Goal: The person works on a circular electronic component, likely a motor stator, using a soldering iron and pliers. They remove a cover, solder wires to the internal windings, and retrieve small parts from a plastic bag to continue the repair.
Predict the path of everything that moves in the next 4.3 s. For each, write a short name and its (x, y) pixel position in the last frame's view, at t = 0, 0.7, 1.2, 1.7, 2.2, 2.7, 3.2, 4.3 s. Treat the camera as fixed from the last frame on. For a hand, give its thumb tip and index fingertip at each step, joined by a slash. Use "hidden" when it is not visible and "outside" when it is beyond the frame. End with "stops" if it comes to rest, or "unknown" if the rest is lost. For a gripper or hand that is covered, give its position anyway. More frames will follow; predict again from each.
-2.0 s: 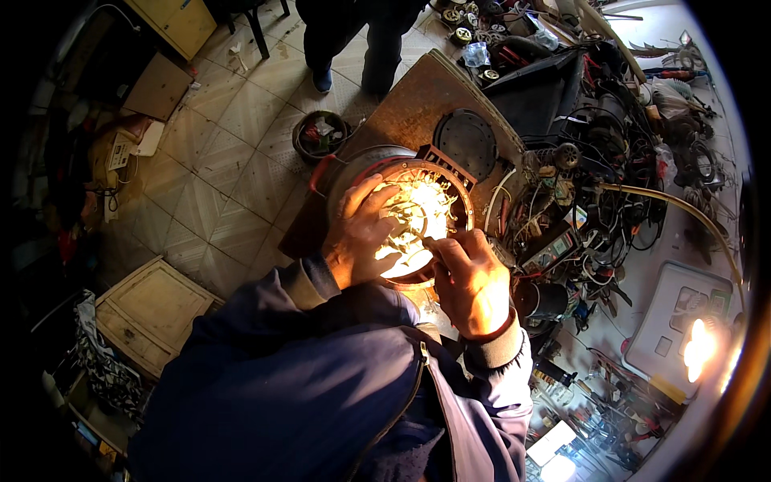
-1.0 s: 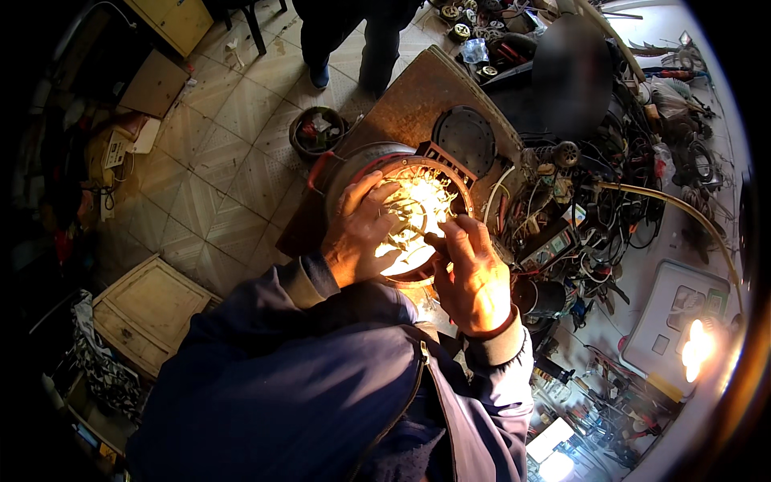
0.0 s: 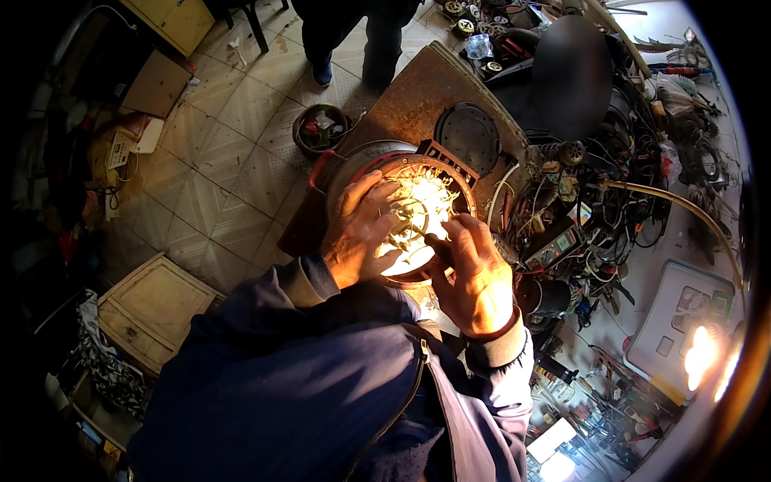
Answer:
black-handled screwdriver: (432, 241) (433, 240) (432, 239) (433, 239) (432, 239) (432, 241) (432, 240) (450, 242)
right hand: (437, 255)/(445, 235) (439, 245)/(449, 236) (443, 250)/(449, 238) (437, 255)/(447, 229) (433, 250)/(444, 231) (437, 246)/(448, 237) (436, 248)/(442, 237) (461, 255)/(462, 239)

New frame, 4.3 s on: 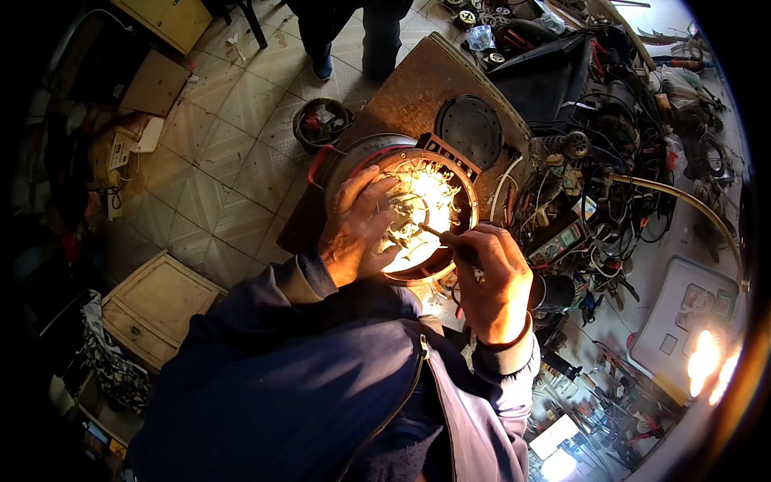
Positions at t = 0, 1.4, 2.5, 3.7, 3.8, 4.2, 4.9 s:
black-handled screwdriver: (449, 240) (432, 295) (429, 303) hidden hidden hidden hidden
left hand: (391, 245)/(393, 216) (397, 220)/(387, 203) (408, 223)/(400, 204) (406, 229)/(397, 224) (406, 228)/(397, 223) (407, 230)/(397, 221) (406, 249)/(396, 227)
right hand: (461, 253)/(462, 237) (434, 310)/(445, 313) (431, 248)/(441, 237) (420, 230)/(419, 204) (418, 228)/(419, 203) (424, 231)/(423, 208) (416, 229)/(410, 211)

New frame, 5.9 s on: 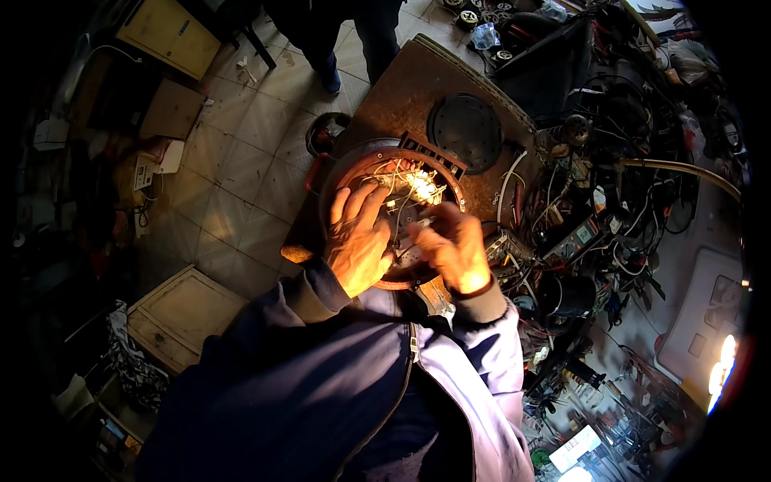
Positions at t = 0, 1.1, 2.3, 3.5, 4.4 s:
clear plastic bag of parts: hidden hidden (242, 348) (243, 339) (307, 314)
left hand: (387, 255)/(380, 233) (303, 285)/(296, 280) (259, 282)/(262, 284) (243, 346)/(244, 356) (283, 332)/(289, 317)
right hand: (413, 229)/(419, 221) (376, 312)/(379, 301) (337, 247)/(338, 241) (319, 252)/(318, 250) (325, 320)/(328, 295)

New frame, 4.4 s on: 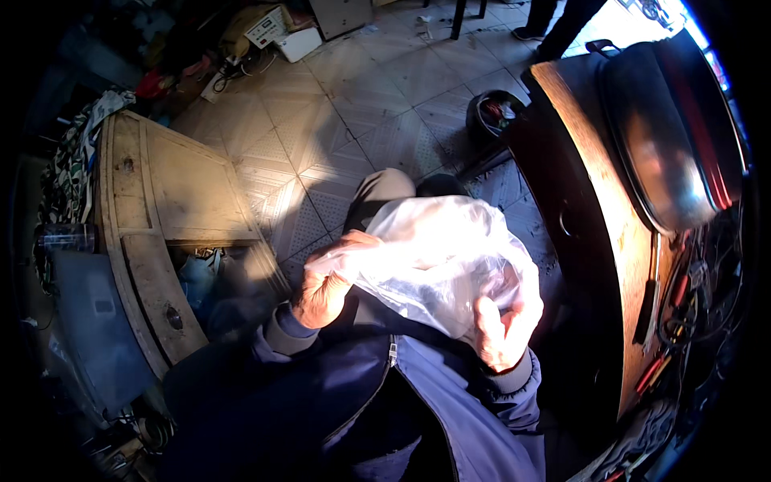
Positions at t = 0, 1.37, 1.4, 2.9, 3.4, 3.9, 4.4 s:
clear plastic bag of parts: (436, 263) (438, 281) (444, 287) (446, 279) (442, 290) (436, 288) (431, 300)
left hand: (349, 270)/(378, 255) (434, 291)/(450, 277) (434, 297)/(453, 284) (456, 373)/(457, 335) (451, 295)/(462, 264) (430, 275)/(452, 242) (424, 359)/(417, 356)
right hand: (468, 292)/(505, 244) (526, 289)/(522, 267) (527, 289)/(523, 266) (570, 272)/(564, 254) (523, 299)/(521, 284) stops

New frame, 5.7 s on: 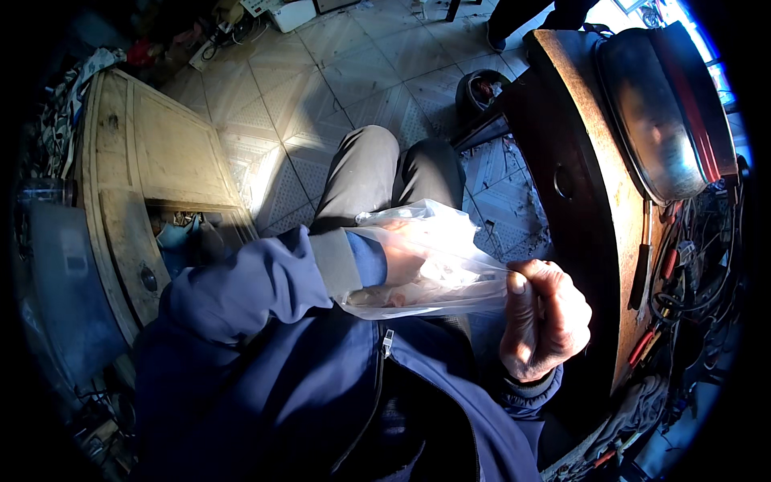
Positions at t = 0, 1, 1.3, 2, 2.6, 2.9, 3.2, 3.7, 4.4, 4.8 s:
clear plastic bag of parts: (428, 259) (432, 257) (436, 257) (398, 276) (400, 266) (404, 258) (392, 261) stops
left hand: (439, 268)/(455, 254) (460, 260)/(468, 244) (457, 251)/(465, 240) (372, 278)/(394, 254) (420, 239)/(426, 234) (370, 254)/(372, 253) (334, 258)/(336, 261) (317, 273)/(315, 276) (315, 264)/(311, 269) (320, 265)/(316, 270)
right hand: (508, 276)/(518, 268) (508, 277)/(517, 275) (513, 277)/(522, 275) (473, 286)/(478, 285) (489, 277)/(498, 274) (488, 263)/(500, 259) (431, 332)/(446, 312) (384, 284)/(376, 264) (409, 267)/(415, 258) (381, 294)/(362, 279)

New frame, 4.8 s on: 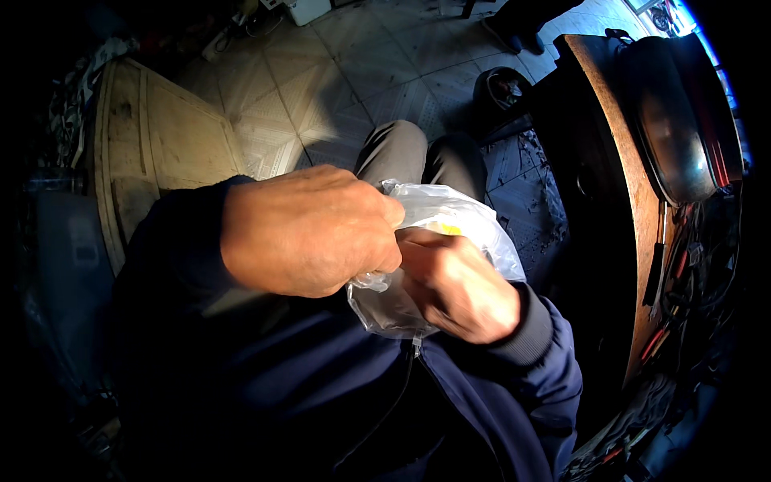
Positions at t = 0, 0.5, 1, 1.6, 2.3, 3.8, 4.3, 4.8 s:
clear plastic bag of parts: (428, 251) (429, 248) (427, 243) (430, 252) (472, 235) hidden hidden hidden
small thermostat switch: hidden hidden hidden (572, 278) hidden (468, 95) hidden hidden
left hand: (357, 260)/(354, 265) (356, 264)/(348, 265) (362, 252)/(366, 256) (367, 236)/(414, 181) (467, 219)/(473, 203) (388, 76)/(389, 80) unknown
right hand: (414, 288)/(396, 273) (407, 246)/(407, 231) (414, 216)/(415, 204) (568, 289)/(565, 266) (477, 212)/(476, 198) (472, 114)/(465, 99) unknown

